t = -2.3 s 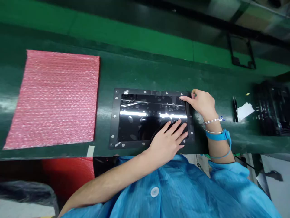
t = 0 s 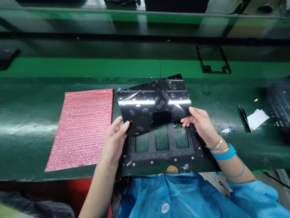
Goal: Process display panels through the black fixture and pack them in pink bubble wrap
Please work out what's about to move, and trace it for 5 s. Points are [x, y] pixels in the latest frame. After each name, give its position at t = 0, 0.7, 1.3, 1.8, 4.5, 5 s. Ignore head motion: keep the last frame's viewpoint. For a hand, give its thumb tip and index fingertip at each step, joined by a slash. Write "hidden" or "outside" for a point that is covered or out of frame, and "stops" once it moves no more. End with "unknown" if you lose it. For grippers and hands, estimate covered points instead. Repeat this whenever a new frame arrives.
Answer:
glossy black display panel: [154, 104] [139, 63] [44, 50] stops
left hand: [131, 120]/[130, 115] [124, 71]/[118, 73] [110, 108]/[104, 105] [115, 93]/[106, 84] unknown
right hand: [188, 106]/[188, 117] [187, 111]/[182, 109] [183, 114]/[178, 114] [183, 114]/[178, 115] [206, 97]/[206, 101] [201, 97]/[199, 100]

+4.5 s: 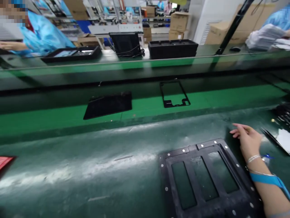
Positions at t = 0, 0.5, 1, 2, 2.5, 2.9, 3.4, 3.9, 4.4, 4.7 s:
glossy black display panel: hidden outside [141, 201] [144, 183] [144, 183] [140, 173] [140, 173] [129, 179] [186, 180] [194, 178]
pink bubble wrap bag: [5, 162] outside [133, 205] [138, 192] stops
thin black plastic frame: [174, 94] [174, 94] [174, 94] [226, 113] [224, 173] [218, 178] [213, 180] [226, 185] [246, 193] [246, 193]
right hand: [235, 124]/[234, 127] [230, 124]/[226, 127] [228, 124]/[221, 126] [238, 132]/[220, 125] [248, 152]/[237, 156] [242, 160]/[246, 165] [236, 158]/[244, 165] unknown

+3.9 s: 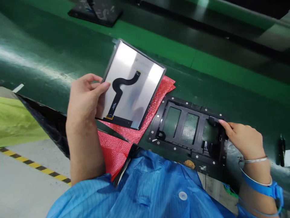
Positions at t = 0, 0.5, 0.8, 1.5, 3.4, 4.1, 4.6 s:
glossy black display panel: [131, 86] [175, 105] [183, 105] [216, 128] [197, 130] [189, 125] [186, 126]
thin black plastic frame: [203, 129] [220, 130] [220, 130] [220, 130] hidden hidden hidden
left hand: [116, 81]/[104, 83] [168, 104]/[161, 88] [175, 106]/[167, 89] [160, 120]/[160, 108] [165, 129]/[168, 117] [163, 125]/[166, 116] [214, 170]/[219, 153]

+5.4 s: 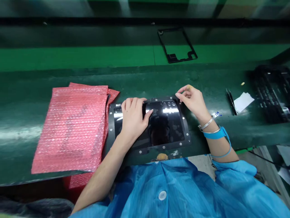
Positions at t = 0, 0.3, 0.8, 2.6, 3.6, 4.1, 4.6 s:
glossy black display panel: [150, 124] [149, 126] [138, 120] [65, 56] stops
pink bubble wrap bag: [73, 129] [73, 129] [73, 129] [73, 129] [73, 129] [73, 129] [82, 133]
thin black plastic frame: [177, 45] [177, 45] [177, 45] [177, 45] [138, 33] [148, 80] [164, 110]
left hand: [151, 109]/[148, 102] [132, 110]/[130, 103] [87, 104]/[92, 110] [85, 31]/[84, 33] [145, 72]/[142, 54] [176, 115]/[171, 97] [69, 136]/[55, 134]
right hand: [175, 94]/[179, 96] [174, 96]/[182, 108] [170, 98]/[167, 100] [176, 92]/[171, 92] [175, 95]/[171, 91] unknown

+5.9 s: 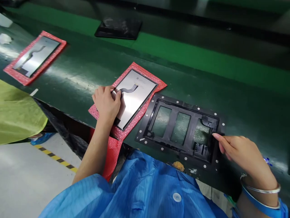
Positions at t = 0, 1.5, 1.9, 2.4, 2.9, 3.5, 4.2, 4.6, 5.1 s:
glossy black display panel: [130, 99] hidden [195, 135] [188, 134] [190, 134] [189, 131] [178, 125] [179, 126] [183, 124]
thin black plastic frame: [182, 128] [168, 134] hidden hidden hidden hidden hidden hidden hidden
left hand: [120, 92]/[117, 91] [143, 115]/[147, 102] [151, 130]/[153, 107] [153, 131]/[155, 109] [154, 131]/[159, 117] [154, 129]/[159, 117] [199, 173]/[210, 156] [198, 150]/[205, 136] [195, 115]/[194, 105]

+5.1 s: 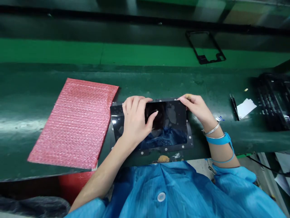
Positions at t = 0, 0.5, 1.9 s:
glossy black display panel: [150, 124] [150, 124] [127, 72]
left hand: [156, 111]/[152, 103] [108, 102]/[111, 110] [79, 109]/[80, 100]
right hand: [178, 98]/[184, 105] [182, 96]/[189, 108] [147, 64]/[159, 72]

